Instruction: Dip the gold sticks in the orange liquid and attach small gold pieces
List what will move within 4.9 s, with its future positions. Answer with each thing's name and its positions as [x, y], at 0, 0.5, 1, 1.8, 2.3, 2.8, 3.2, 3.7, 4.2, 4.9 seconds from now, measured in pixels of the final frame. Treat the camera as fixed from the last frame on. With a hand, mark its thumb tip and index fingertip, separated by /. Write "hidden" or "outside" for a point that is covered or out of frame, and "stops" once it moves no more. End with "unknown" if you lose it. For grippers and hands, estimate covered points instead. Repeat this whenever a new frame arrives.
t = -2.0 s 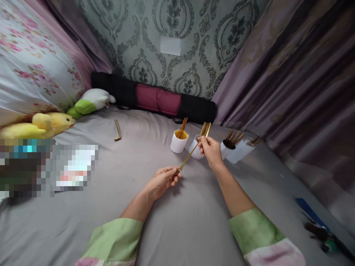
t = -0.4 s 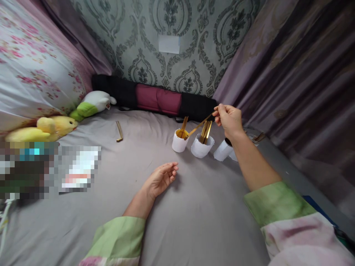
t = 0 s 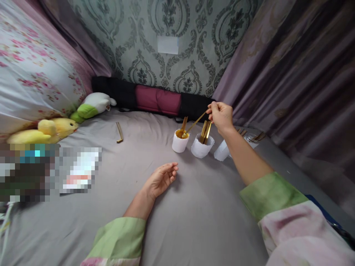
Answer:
small gold fork: [196, 123] [193, 125] [190, 128] [185, 129] [184, 128] hidden hidden hidden hidden hidden
right hand: [212, 100]/[208, 107] [202, 105]/[200, 111] [194, 112]/[192, 117] [190, 119]/[187, 122] [189, 121]/[186, 123] [192, 122]/[188, 124] [196, 121]/[192, 124] [192, 138]/[187, 144] [187, 149]/[183, 154] [183, 153]/[180, 158]

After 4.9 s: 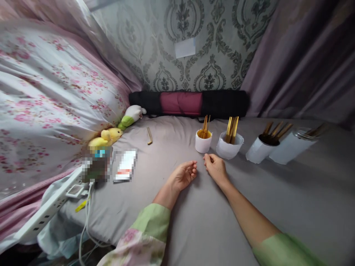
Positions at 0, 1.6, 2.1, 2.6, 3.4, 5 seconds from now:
left hand: [194, 163]/[196, 162] [153, 142]/[154, 142] [152, 142]/[150, 141] [152, 143]/[150, 141] unknown

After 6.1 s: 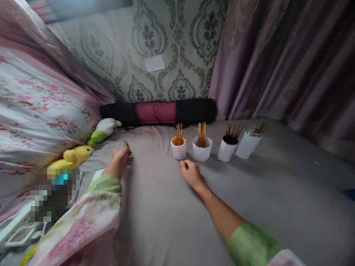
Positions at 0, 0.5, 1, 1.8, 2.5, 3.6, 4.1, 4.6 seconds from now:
small gold fork: [127, 147] [136, 149] [143, 154] [155, 159] [159, 156] [176, 158] [178, 164] [180, 162]
left hand: [131, 150]/[129, 150] [142, 153]/[142, 152] [152, 158]/[152, 156] [167, 169]/[167, 164] [171, 173]/[172, 168] [170, 178]/[175, 172] stops

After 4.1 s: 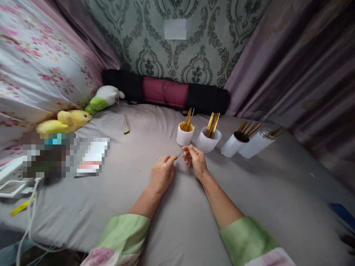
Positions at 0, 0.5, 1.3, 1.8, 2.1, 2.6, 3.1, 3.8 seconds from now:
left hand: [172, 164]/[178, 157] [173, 164]/[178, 159] [174, 162]/[178, 159] [174, 161]/[177, 159] [175, 156]/[177, 157] [177, 158]/[179, 160] [175, 158]/[175, 158] [170, 157]/[171, 157]
right hand: [191, 146]/[183, 150] [191, 146]/[183, 150] [186, 149]/[182, 149] [187, 149]/[183, 149] [188, 148]/[185, 149] [187, 149]/[184, 150] [191, 148]/[187, 148] [203, 143]/[196, 144]

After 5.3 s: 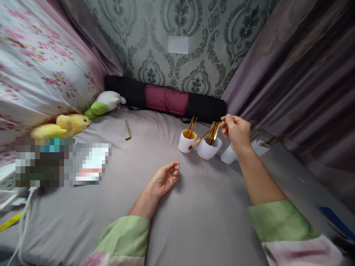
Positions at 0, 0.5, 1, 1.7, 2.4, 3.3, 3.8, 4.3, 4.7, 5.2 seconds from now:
small gold fork: [204, 135] [208, 122] [202, 123] [194, 129] [192, 130] [192, 129] [192, 129] hidden hidden hidden
right hand: [228, 113]/[223, 119] [229, 100]/[224, 107] [215, 104]/[211, 109] [200, 115]/[197, 119] [199, 119]/[195, 122] [199, 118]/[196, 116] [200, 119]/[197, 116] [205, 124]/[202, 122] [204, 135]/[200, 134] [196, 149]/[192, 151]

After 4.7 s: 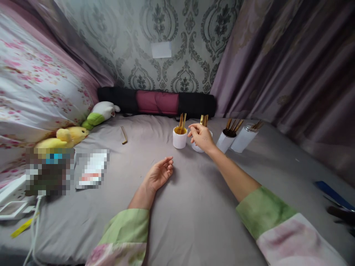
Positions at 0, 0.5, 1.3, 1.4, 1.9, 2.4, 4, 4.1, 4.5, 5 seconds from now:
left hand: [169, 160]/[171, 158] [169, 160]/[171, 158] [164, 154]/[165, 153] [162, 152]/[162, 151] [155, 145]/[154, 145] unknown
right hand: [191, 128]/[188, 128] [188, 143]/[185, 145] [186, 149]/[183, 154] stops

